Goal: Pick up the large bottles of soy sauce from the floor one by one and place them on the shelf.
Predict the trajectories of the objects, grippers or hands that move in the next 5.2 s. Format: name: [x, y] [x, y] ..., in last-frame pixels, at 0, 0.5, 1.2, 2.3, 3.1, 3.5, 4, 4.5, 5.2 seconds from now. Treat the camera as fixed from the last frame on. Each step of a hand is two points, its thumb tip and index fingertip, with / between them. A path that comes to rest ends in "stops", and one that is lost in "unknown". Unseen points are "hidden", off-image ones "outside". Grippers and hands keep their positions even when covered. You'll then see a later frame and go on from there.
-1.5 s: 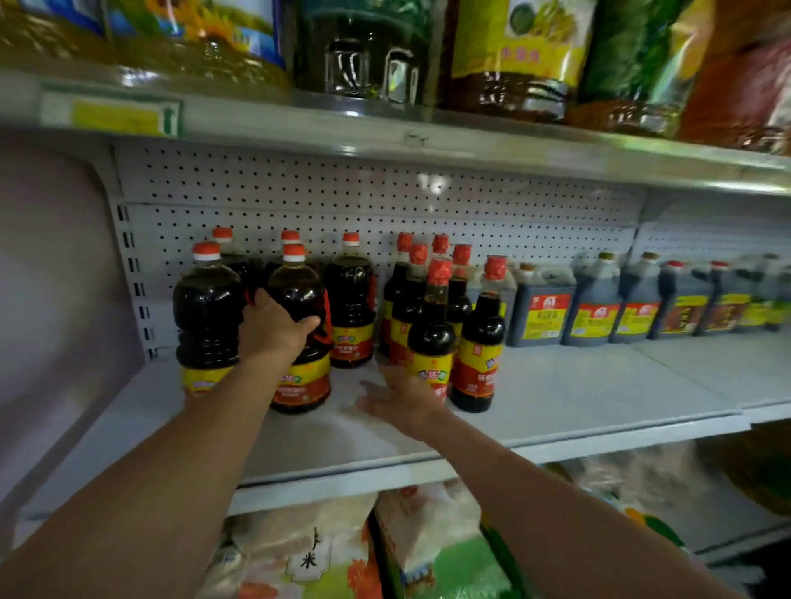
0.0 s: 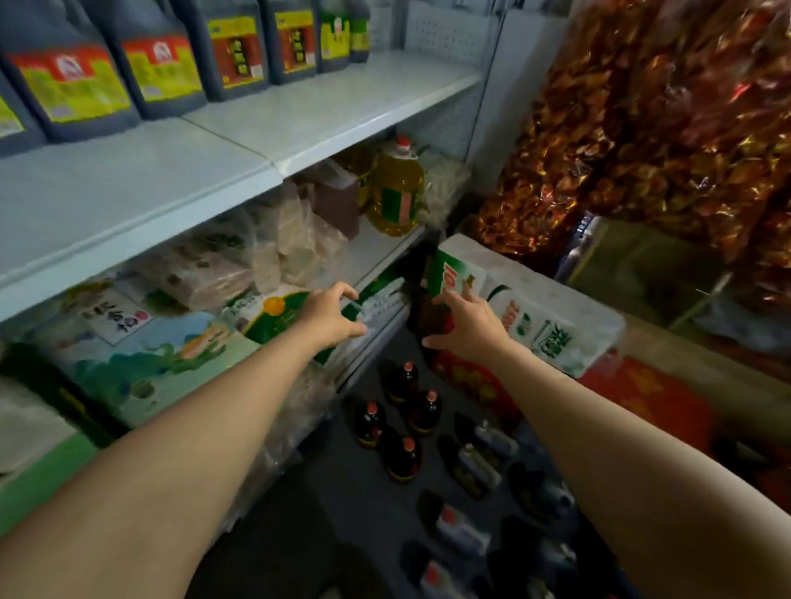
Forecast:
large red-capped soy sauce bottle: [402, 456] [402, 456] [402, 456] [389, 464] [395, 452] [387, 451] [303, 428] hidden hidden
left hand: [368, 328]/[356, 301] [369, 400]/[362, 378] [403, 465]/[396, 438] [401, 445]/[399, 441] [406, 434]/[402, 425] [396, 426]/[390, 420] [303, 368]/[288, 366] outside unknown
right hand: [424, 341]/[437, 299] [418, 407]/[431, 384] [403, 481]/[425, 460] [388, 485]/[393, 467] [397, 471]/[398, 463] [393, 475]/[395, 472] [326, 452]/[323, 445] outside unknown

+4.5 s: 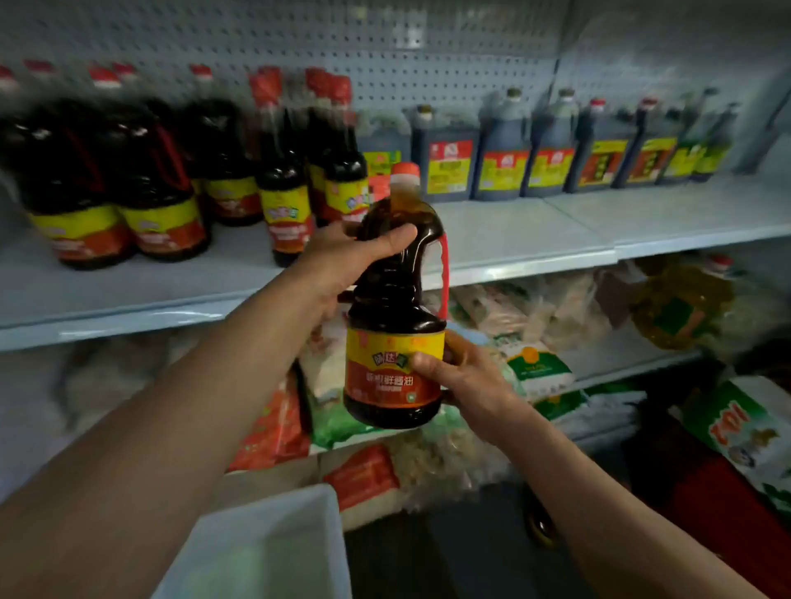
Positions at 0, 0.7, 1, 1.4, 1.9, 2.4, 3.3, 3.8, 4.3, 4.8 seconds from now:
large red-capped soy sauce bottle: [397, 303] [145, 195] [158, 193] [173, 182] [171, 176] [174, 176] [198, 162] [198, 163] [220, 172] hidden
left hand: [417, 233]/[396, 240] [159, 163]/[141, 117] [173, 166]/[150, 126] [196, 151]/[172, 114] [196, 145]/[175, 114] [201, 158]/[170, 123] [226, 146]/[195, 116] [218, 151]/[159, 119] [406, 285]/[385, 251] [601, 390]/[575, 345]
right hand: [414, 365]/[409, 342] [193, 267]/[217, 229] [198, 258]/[227, 226] [207, 243]/[246, 228] [212, 236]/[241, 224] [210, 224]/[247, 213] [218, 213]/[259, 204] [272, 223]/[286, 231] [448, 298]/[472, 263] [642, 399]/[664, 361]

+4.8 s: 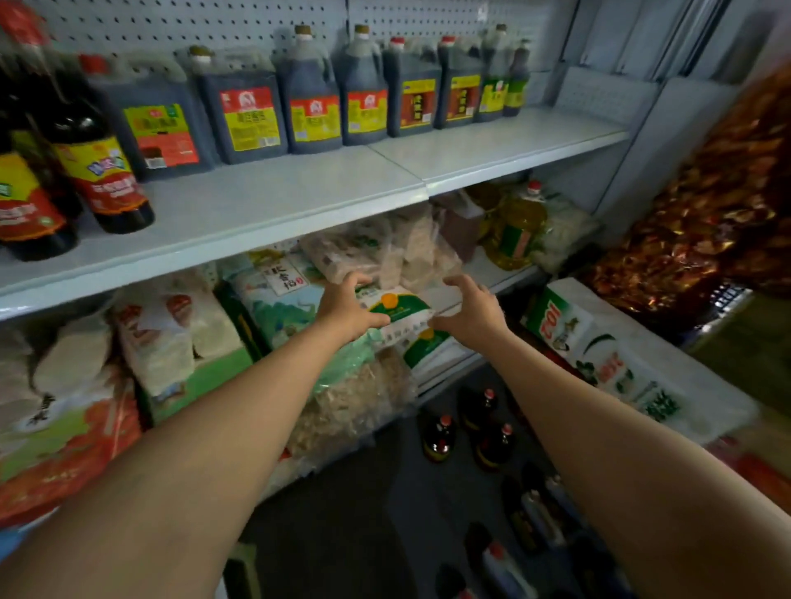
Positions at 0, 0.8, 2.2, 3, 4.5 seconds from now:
left hand: [392, 319]/[371, 282] [429, 359]/[423, 339] [450, 440]/[440, 422] [437, 434]/[431, 425] [437, 403]/[432, 409]
right hand: [429, 318]/[447, 281] [467, 376]/[490, 364] [441, 454]/[457, 443] [423, 467]/[430, 455] [433, 447]/[432, 449]

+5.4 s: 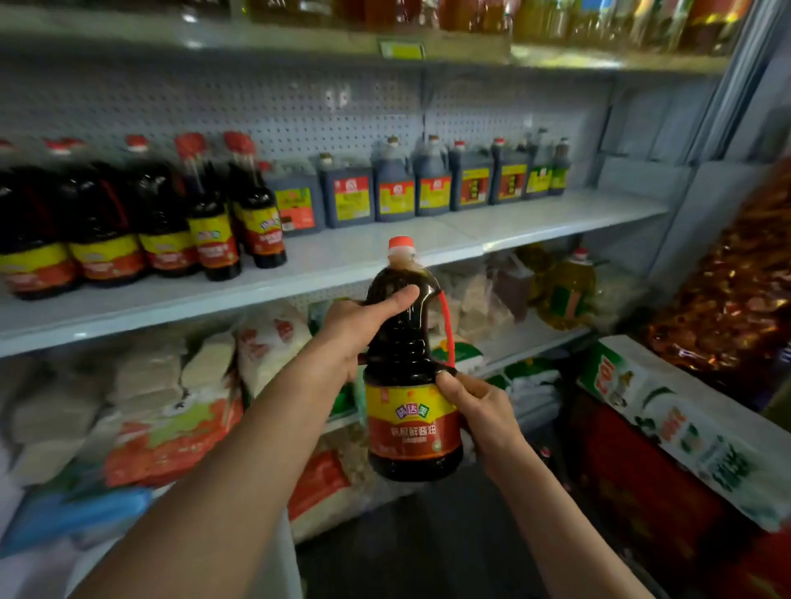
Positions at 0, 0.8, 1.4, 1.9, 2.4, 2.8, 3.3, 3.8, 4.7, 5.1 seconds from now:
large red-capped soy sauce bottle: [410, 364] outside outside outside outside outside hidden hidden hidden hidden
left hand: [419, 289]/[403, 312] [2, 214]/[11, 226] outside outside outside [92, 214]/[66, 206] [391, 294]/[378, 278] [538, 353]/[523, 328] [553, 380]/[552, 369] [551, 447]/[550, 439]
right hand: [428, 382]/[427, 381] [59, 307]/[79, 298] outside outside outside/[31, 260] [157, 236]/[190, 237] [418, 304]/[448, 283] [580, 369]/[603, 346] [581, 399]/[604, 402] [568, 474]/[586, 482]

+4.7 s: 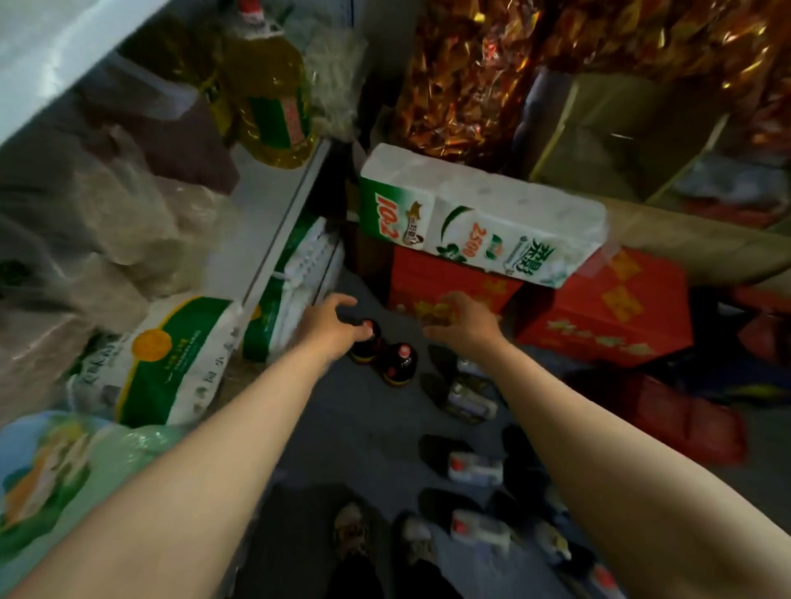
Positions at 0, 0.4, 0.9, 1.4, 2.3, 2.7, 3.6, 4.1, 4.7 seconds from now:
large red-capped soy sauce bottle: [398, 363] [398, 363] [398, 363] [413, 362] [397, 368] [399, 374] [372, 391] [326, 492] hidden
left hand: [372, 327]/[355, 300] [390, 356]/[380, 341] [403, 363]/[402, 335] [422, 361]/[412, 338] [406, 352]/[405, 343] [407, 348]/[401, 345] [373, 349]/[365, 333] [299, 481]/[250, 424] unknown
right hand: [420, 326]/[439, 298] [418, 367]/[432, 354] [399, 370]/[418, 352] [396, 385]/[424, 361] [401, 388]/[400, 378] [406, 386]/[404, 388] [384, 413]/[383, 409] outside/[357, 493] unknown

